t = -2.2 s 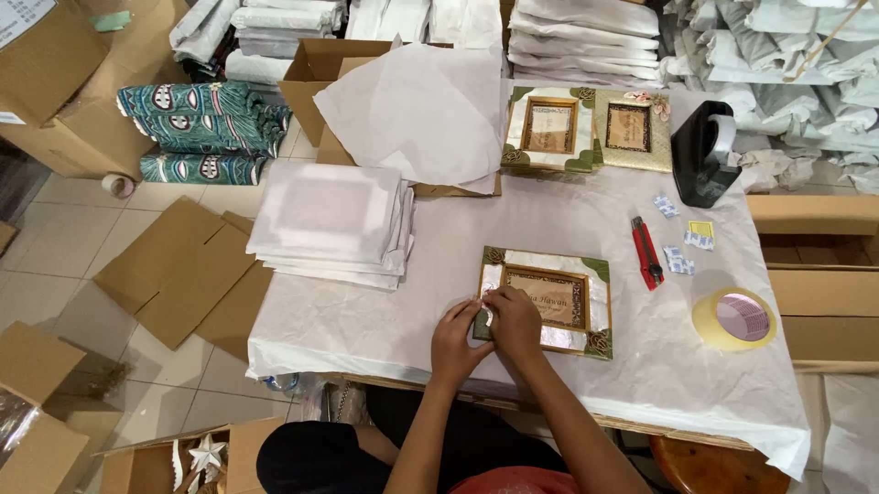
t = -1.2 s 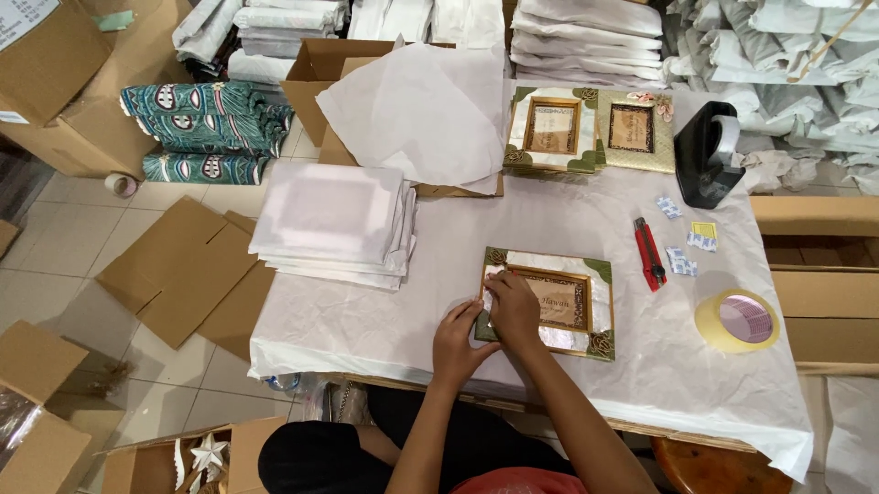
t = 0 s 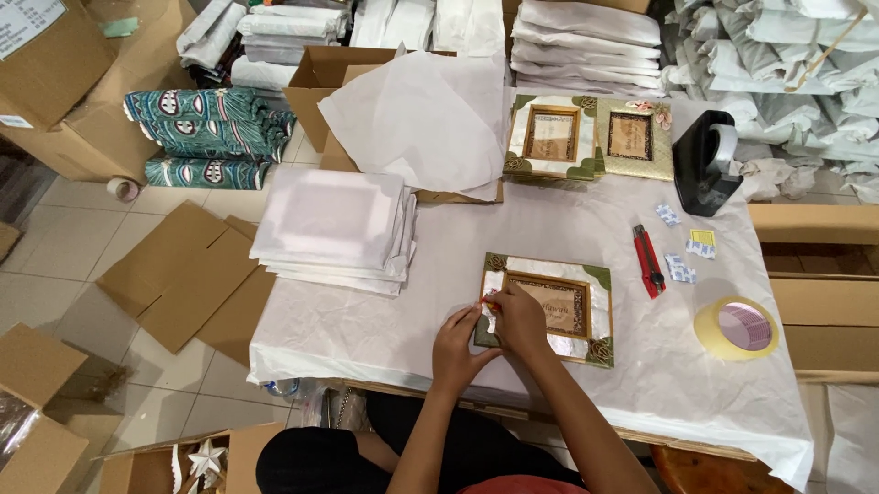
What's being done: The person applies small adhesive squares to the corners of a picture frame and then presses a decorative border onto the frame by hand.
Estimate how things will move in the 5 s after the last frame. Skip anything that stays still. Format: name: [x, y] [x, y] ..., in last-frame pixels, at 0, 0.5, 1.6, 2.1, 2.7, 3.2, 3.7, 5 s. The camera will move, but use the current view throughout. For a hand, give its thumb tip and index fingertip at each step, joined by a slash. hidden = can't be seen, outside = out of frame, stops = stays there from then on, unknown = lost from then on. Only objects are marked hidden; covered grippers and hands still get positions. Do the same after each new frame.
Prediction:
small red multicolored cloth: [490, 303] [493, 284] [495, 311] [493, 294] [493, 287] [492, 311] [488, 289] [500, 338]
right hand: [494, 310]/[487, 301] [499, 290]/[489, 282] [497, 335]/[486, 319] [492, 300]/[489, 290] [493, 296]/[489, 288] [492, 319]/[486, 316] [491, 293]/[486, 287] [511, 345]/[498, 343]

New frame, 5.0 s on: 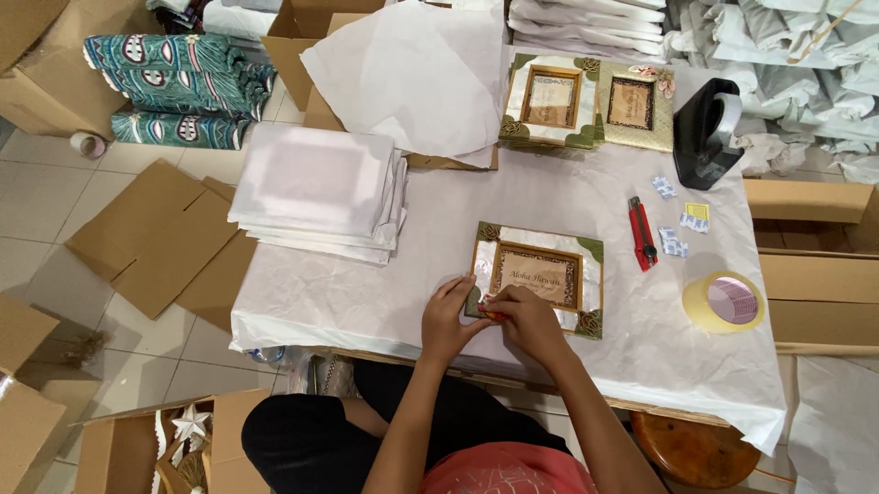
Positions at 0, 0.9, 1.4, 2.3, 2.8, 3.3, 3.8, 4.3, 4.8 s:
small red multicolored cloth: [490, 309] [474, 308] [500, 310] [500, 310] [500, 311] [538, 314] [545, 308] [502, 296] [530, 300]
right hand: [501, 315]/[488, 313] [484, 312]/[468, 310] [516, 318]/[498, 315] [513, 315]/[494, 313] [512, 314]/[493, 313] [554, 322]/[532, 320] [556, 315]/[535, 316] [505, 310]/[490, 314] [528, 314]/[513, 314]

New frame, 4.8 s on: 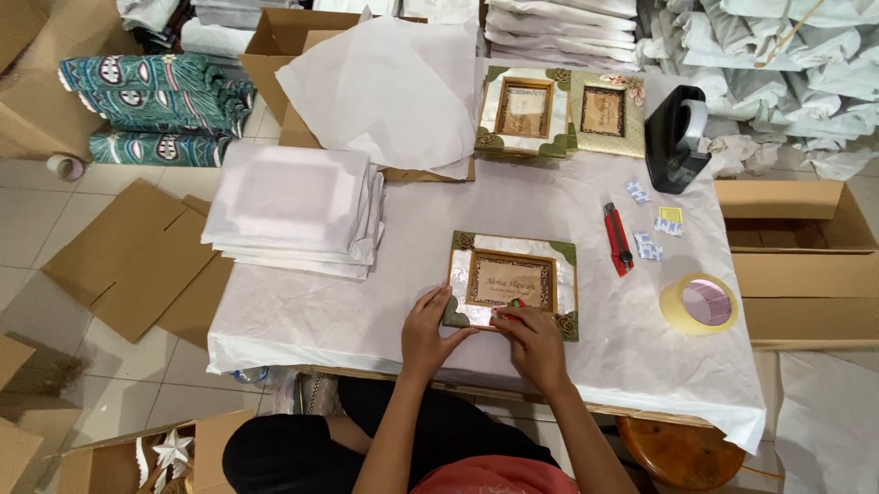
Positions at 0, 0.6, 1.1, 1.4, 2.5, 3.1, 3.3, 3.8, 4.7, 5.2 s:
white picture frame with green corners: [512, 284] [502, 273] [489, 278] [493, 278] [491, 284] stops
small red multicolored cloth: [507, 310] [527, 312] [487, 323] [490, 320] [462, 318] [445, 288] [439, 278] [444, 293] [459, 316] [443, 289]
left hand: [477, 331]/[450, 287] [458, 318]/[441, 287] [430, 300]/[417, 277] [437, 304]/[421, 277] [480, 360]/[438, 297] stops
right hand: [506, 324]/[491, 325] [523, 332]/[508, 320] [494, 346]/[475, 332] [493, 346]/[478, 331] [472, 333]/[456, 331] [451, 294]/[439, 286] [448, 283]/[435, 276] [456, 299]/[441, 289] [470, 327]/[456, 321] [455, 296]/[439, 291]

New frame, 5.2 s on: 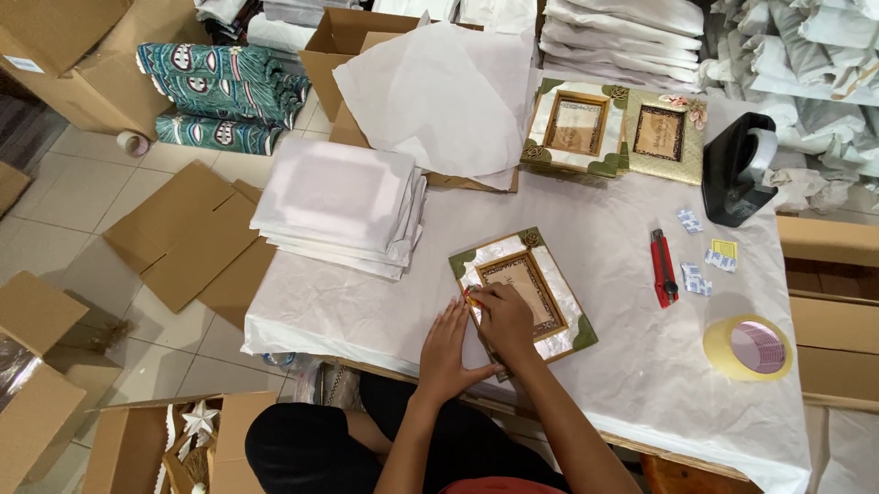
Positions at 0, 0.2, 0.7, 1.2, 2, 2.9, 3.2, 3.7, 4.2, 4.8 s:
small red multicolored cloth: [472, 296] [469, 286] [471, 287] [490, 326] [480, 307] [492, 332] [495, 337] [487, 319] [473, 287] [470, 287]
right hand: [484, 305]/[468, 299] [477, 290]/[464, 286] [482, 296]/[465, 290] [500, 338]/[485, 332] [493, 316]/[477, 311] [505, 348]/[488, 338] [501, 355]/[490, 343] [494, 331]/[483, 326] [482, 296]/[469, 291] [479, 296]/[467, 291]

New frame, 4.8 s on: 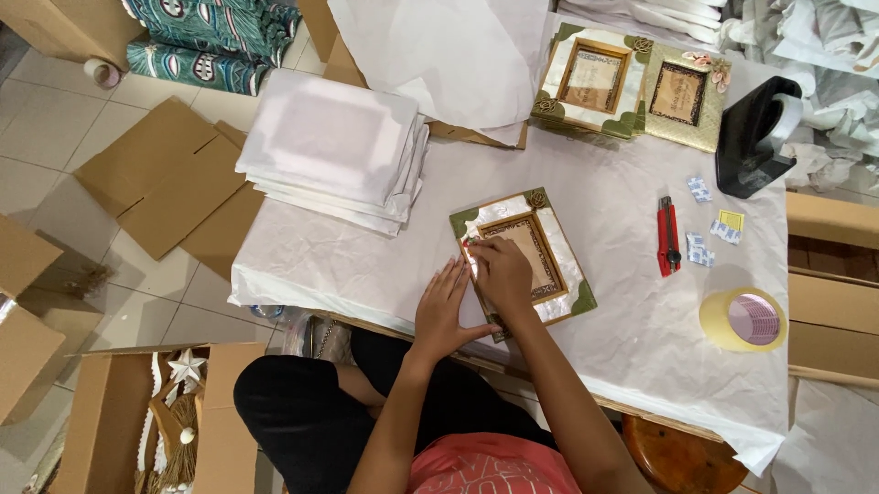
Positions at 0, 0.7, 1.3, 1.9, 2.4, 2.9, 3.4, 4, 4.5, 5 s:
small red multicolored cloth: [470, 247] [485, 285] [479, 268] [469, 238] [471, 242] [479, 271] [485, 285] [474, 253] [473, 255] [484, 281]
right hand: [478, 257]/[466, 251] [493, 300]/[484, 296] [489, 280]/[477, 276] [478, 249]/[465, 245] [479, 254]/[468, 250] [488, 281]/[479, 280] [491, 291]/[482, 290] [483, 258]/[469, 255] [483, 261]/[470, 257] [492, 288]/[481, 287]

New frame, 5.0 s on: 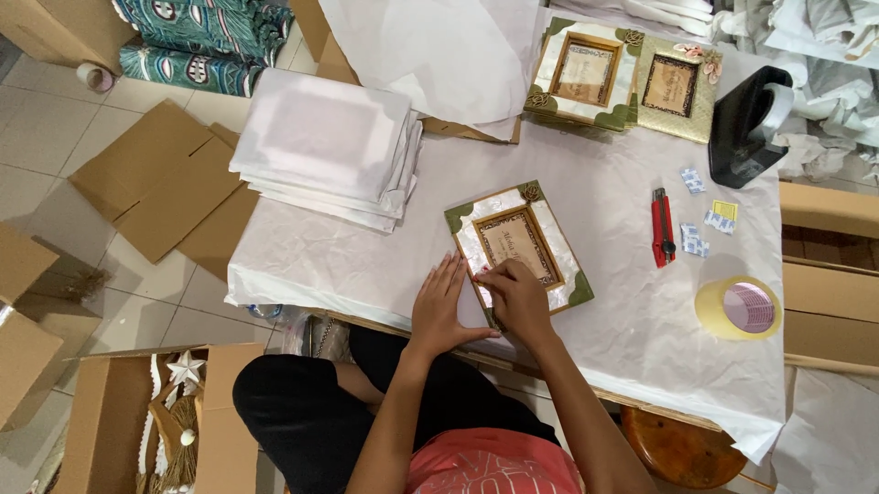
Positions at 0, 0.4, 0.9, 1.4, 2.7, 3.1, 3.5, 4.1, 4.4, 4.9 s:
small red multicolored cloth: [479, 276] [486, 291] [475, 262] [472, 253] [478, 265] [471, 248] [477, 267] [485, 289] [481, 274] [474, 249]
right hand: [488, 283]/[477, 282] [492, 299]/[483, 298] [483, 269]/[472, 268] [481, 261]/[469, 257] [485, 274]/[477, 272] [480, 256]/[471, 254] [485, 275]/[476, 272] [494, 299]/[485, 296] [489, 283]/[480, 282] [484, 257]/[475, 254]

